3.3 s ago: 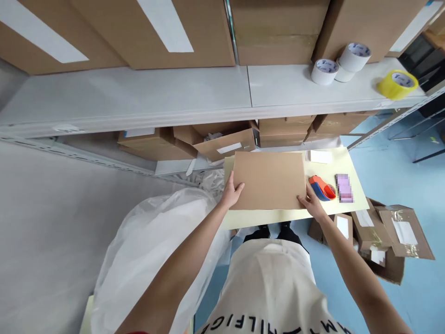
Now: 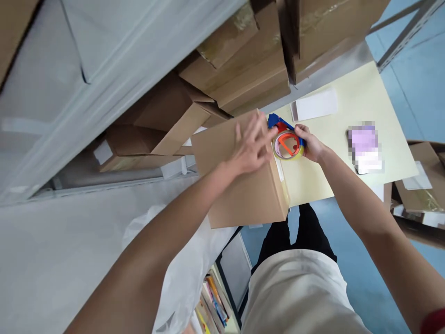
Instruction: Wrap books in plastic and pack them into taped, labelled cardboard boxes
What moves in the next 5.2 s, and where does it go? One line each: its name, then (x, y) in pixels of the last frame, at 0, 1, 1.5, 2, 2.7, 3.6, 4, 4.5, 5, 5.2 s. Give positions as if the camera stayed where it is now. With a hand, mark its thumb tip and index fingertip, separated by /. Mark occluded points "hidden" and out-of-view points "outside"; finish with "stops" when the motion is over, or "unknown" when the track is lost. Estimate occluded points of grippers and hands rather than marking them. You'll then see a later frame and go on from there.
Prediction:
brown cardboard shipping box: (240, 174) (237, 173) (224, 166) (231, 171) (231, 166) (225, 168) (222, 169) (225, 169) stops
orange and blue tape dispenser: hidden (290, 225) (288, 140) (309, 202) (283, 132) (295, 193) (285, 207) (272, 127) (294, 158) (307, 190)
left hand: (274, 147)/(269, 127) (273, 156)/(268, 138) (267, 209)/(280, 167) (284, 200)/(288, 157) (265, 171)/(245, 125) unknown

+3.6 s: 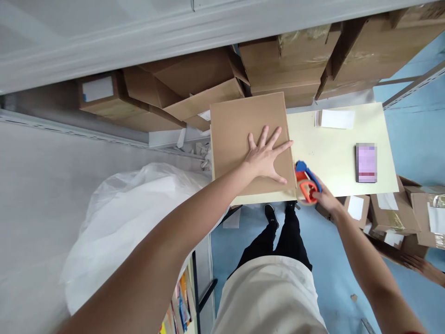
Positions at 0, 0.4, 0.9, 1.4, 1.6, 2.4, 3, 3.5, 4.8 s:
brown cardboard shipping box: (254, 143) (250, 144) (251, 146) (253, 147) (252, 148) (249, 153) (249, 153) (249, 153) (254, 151)
orange and blue tape dispenser: (307, 184) (292, 197) (302, 124) (314, 154) (317, 185) (342, 142) (300, 109) outside outside
right hand: (312, 196)/(306, 172) (292, 209)/(300, 187) (309, 131)/(300, 122) (320, 166)/(310, 146) (325, 196)/(315, 173) (356, 179)/(360, 145) (323, 161)/(330, 125) outside (298, 180)/(294, 162)

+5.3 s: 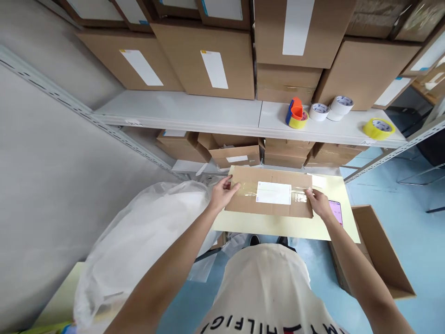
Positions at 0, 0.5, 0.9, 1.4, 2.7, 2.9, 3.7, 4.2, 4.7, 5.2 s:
white adhesive label: (319, 182) (319, 182) (319, 182) (319, 182) (312, 179) (312, 179) (320, 171) (326, 164) (323, 164) (309, 160)
left hand: (240, 185)/(235, 179) (251, 184)/(251, 173) (255, 189)/(255, 176) (316, 180)/(316, 171) (308, 175)/(304, 173) (308, 175)/(304, 173) (315, 172)/(314, 169) (317, 166)/(317, 170) (327, 169)/(323, 163) (311, 159)/(312, 152)
right hand: (306, 190)/(304, 195) (297, 191)/(303, 180) (293, 193)/(301, 178) (315, 190)/(317, 180) (315, 184)/(312, 184) (316, 184)/(312, 185) (323, 176)/(318, 177) (332, 171)/(340, 163) (323, 162)/(321, 164) (317, 169)/(315, 173)

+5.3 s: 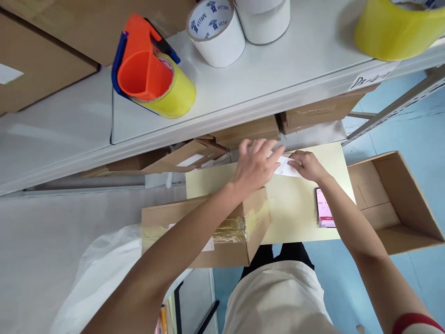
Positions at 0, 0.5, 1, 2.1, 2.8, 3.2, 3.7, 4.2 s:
white adhesive label: (277, 163) (265, 162) (279, 171) outside outside outside (67, 316) (129, 252)
left hand: (275, 162)/(280, 151) (271, 149)/(270, 156) (276, 162)/(280, 159) outside outside outside outside (14, 235)/(37, 233)
right hand: (288, 161)/(287, 165) (295, 166)/(289, 158) (286, 175)/(287, 153) outside outside outside outside/(107, 327) (123, 298)/(155, 283)

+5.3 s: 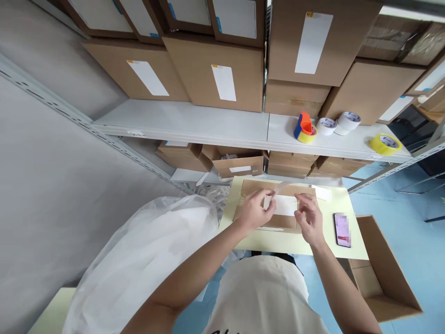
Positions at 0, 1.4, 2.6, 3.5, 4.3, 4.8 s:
brown cardboard shipping box: (277, 205) (277, 205) (277, 205) (277, 205) (274, 205) (323, 200)
white adhesive label: (285, 189) (283, 202) (278, 204) (279, 204) (280, 206) (333, 203)
left hand: (274, 201)/(276, 197) (268, 200)/(264, 189) (276, 217)/(278, 199) (269, 214)/(271, 198) (267, 206)/(240, 187) (319, 177)/(302, 171)
right hand: (294, 208)/(295, 195) (297, 199)/(294, 201) (285, 213)/(284, 199) (289, 217)/(291, 199) (306, 209)/(313, 200) (423, 232)/(395, 216)

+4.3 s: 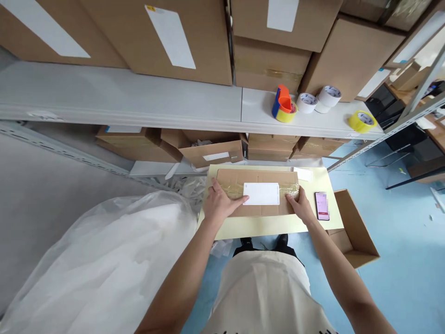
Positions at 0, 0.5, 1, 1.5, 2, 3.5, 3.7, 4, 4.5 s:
brown cardboard shipping box: (256, 193) (303, 183) (377, 229) (360, 238) (360, 238) hidden hidden hidden hidden
white adhesive label: (261, 194) (314, 186) (385, 229) (367, 238) (367, 238) hidden hidden hidden hidden
left hand: (247, 196)/(214, 178) (299, 161)/(282, 155) (400, 198)/(384, 192) (380, 226)/(376, 207) (338, 223)/(322, 196) outside outside outside outside
right hand: (288, 194)/(295, 184) (391, 204)/(367, 191) outside/(436, 260) (402, 269)/(404, 271) (351, 219)/(347, 208) unknown

